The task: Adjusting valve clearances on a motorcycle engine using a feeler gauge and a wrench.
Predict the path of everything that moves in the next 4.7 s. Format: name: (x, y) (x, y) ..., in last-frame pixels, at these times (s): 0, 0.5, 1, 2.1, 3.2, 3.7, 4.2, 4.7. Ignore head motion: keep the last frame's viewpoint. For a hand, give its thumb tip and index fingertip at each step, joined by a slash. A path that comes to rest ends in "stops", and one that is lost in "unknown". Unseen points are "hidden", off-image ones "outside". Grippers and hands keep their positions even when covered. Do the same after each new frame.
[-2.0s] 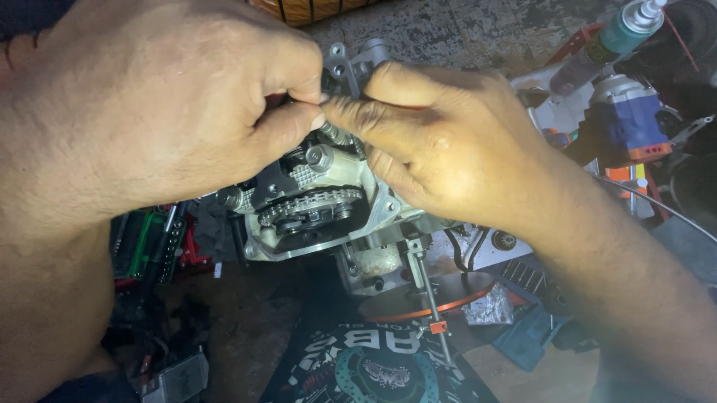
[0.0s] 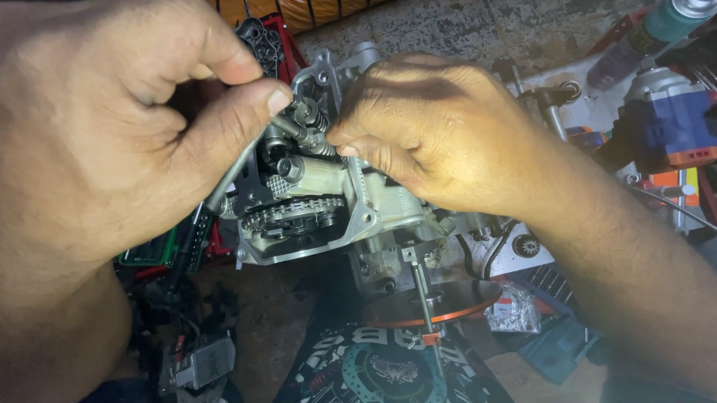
small metal T-handle tappet adjusting tool: (255, 142) hidden hidden (272, 127) (277, 125) (266, 127) (344, 208) (327, 231)

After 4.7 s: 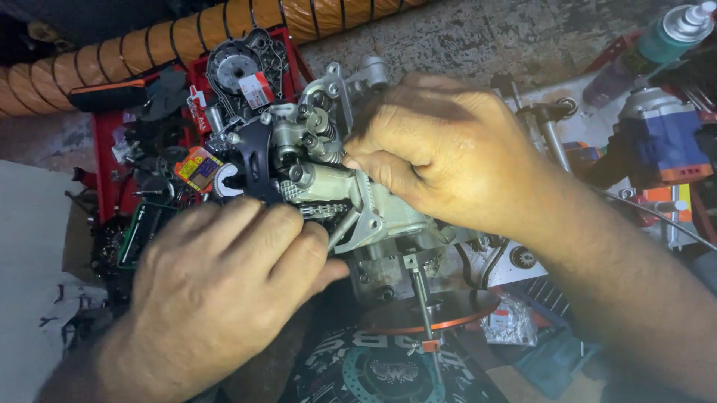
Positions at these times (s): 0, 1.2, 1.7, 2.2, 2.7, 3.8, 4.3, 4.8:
small metal T-handle tappet adjusting tool: (339, 231) (253, 139) (307, 127) (293, 123) (295, 128) (300, 134) (299, 133) (293, 136)
left hand: (356, 268)/(299, 251) (224, 122)/(230, 107) (308, 123)/(289, 101) (283, 113)/(273, 86) (285, 119)/(269, 103) (297, 117)/(262, 120) (286, 114)/(261, 125) (283, 120)/(254, 123)
right hand: (342, 156)/(354, 152) (362, 162)/(366, 132) (361, 158)/(367, 143) (361, 161)/(367, 147) (362, 160)/(368, 143) (360, 163)/(356, 142) (363, 160)/(358, 151) (362, 160)/(361, 157)

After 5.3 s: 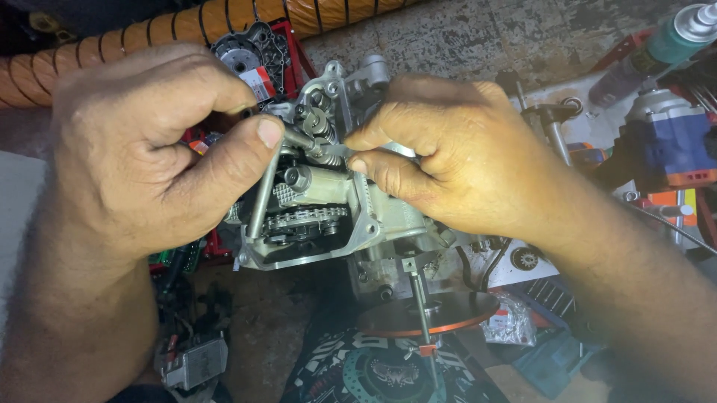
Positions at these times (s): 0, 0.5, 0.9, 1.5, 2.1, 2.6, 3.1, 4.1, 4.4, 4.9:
small metal T-handle tappet adjusting tool: (282, 137) (287, 139) (290, 136) (283, 135) (284, 134) (273, 134) (265, 131) (207, 203) (206, 188) (195, 185)
thin steel feeler gauge blade: (337, 150) (334, 152) (331, 150) (331, 152) (331, 152) (332, 151) (332, 151) (325, 141) (329, 142) (337, 142)
left hand: (282, 115)/(243, 124) (286, 112)/(246, 120) (280, 113)/(247, 120) (280, 110)/(246, 124) (274, 114)/(245, 118) (271, 112)/(233, 120) (253, 116)/(225, 118) (190, 203)/(203, 196) (192, 185)/(204, 182) (183, 169)/(208, 139)
right hand: (354, 161)/(351, 149) (344, 162)/(343, 152) (342, 159)/(342, 150) (343, 161)/(341, 156) (343, 160)/(341, 154) (346, 158)/(347, 158) (350, 167)/(349, 153) (329, 144)/(314, 125) (320, 137)/(318, 124) unknown

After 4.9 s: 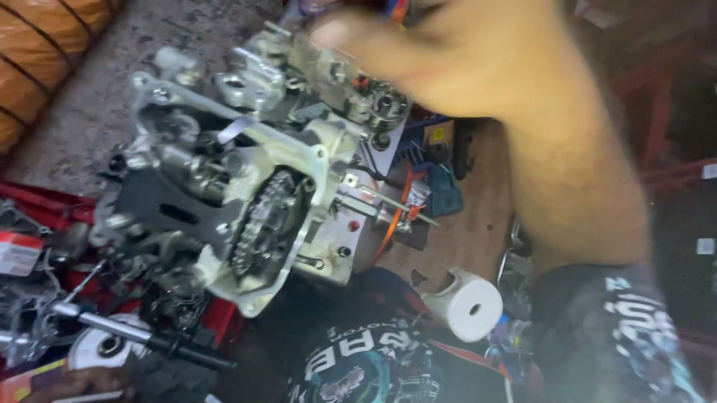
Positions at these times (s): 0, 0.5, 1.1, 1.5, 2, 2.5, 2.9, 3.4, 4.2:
small metal T-handle tappet adjusting tool: (84, 397) (97, 375) (135, 309) (123, 237) (96, 301) (124, 238) (152, 147) (108, 139) (146, 128)
long silver offset ring wrench: hidden hidden hidden hidden hidden hidden (279, 25) (254, 19) (238, 9)

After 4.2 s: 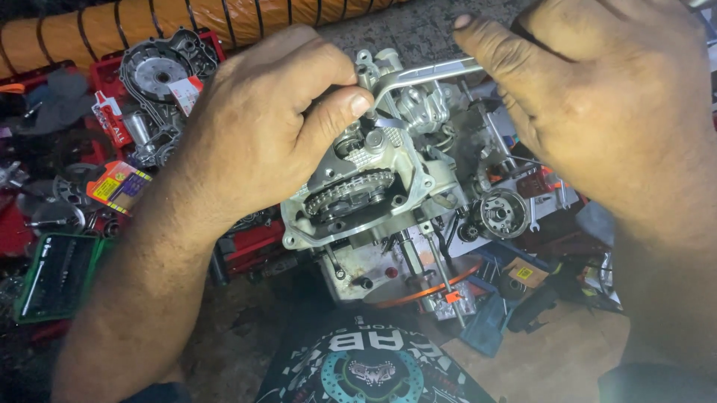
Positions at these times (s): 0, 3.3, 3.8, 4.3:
small metal T-handle tappet adjusting tool: (364, 87) hidden hidden (345, 90)
long silver offset ring wrench: (476, 64) hidden hidden (452, 25)
left hand: (364, 93)/(340, 97) (380, 97)/(347, 106) (380, 99)/(357, 98) (394, 69)/(371, 79)

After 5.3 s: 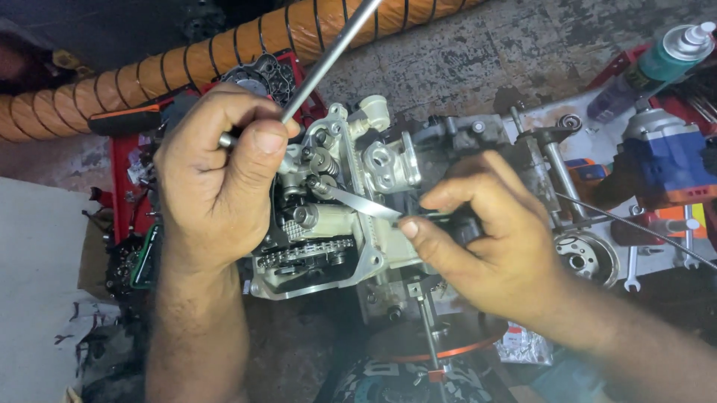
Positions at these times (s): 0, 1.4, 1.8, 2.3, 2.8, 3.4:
thin steel feeler gauge blade: (365, 205) (341, 194) (342, 190) (337, 190) (343, 187) (333, 183)
long silver offset ring wrench: (334, 54) (342, 55) (350, 53) (351, 55) (352, 57) (347, 69)
right hand: (408, 227)/(426, 203) (357, 210)/(347, 175) (349, 202)/(346, 168) (341, 200)/(354, 172) (358, 200)/(354, 171) (344, 189)/(340, 163)

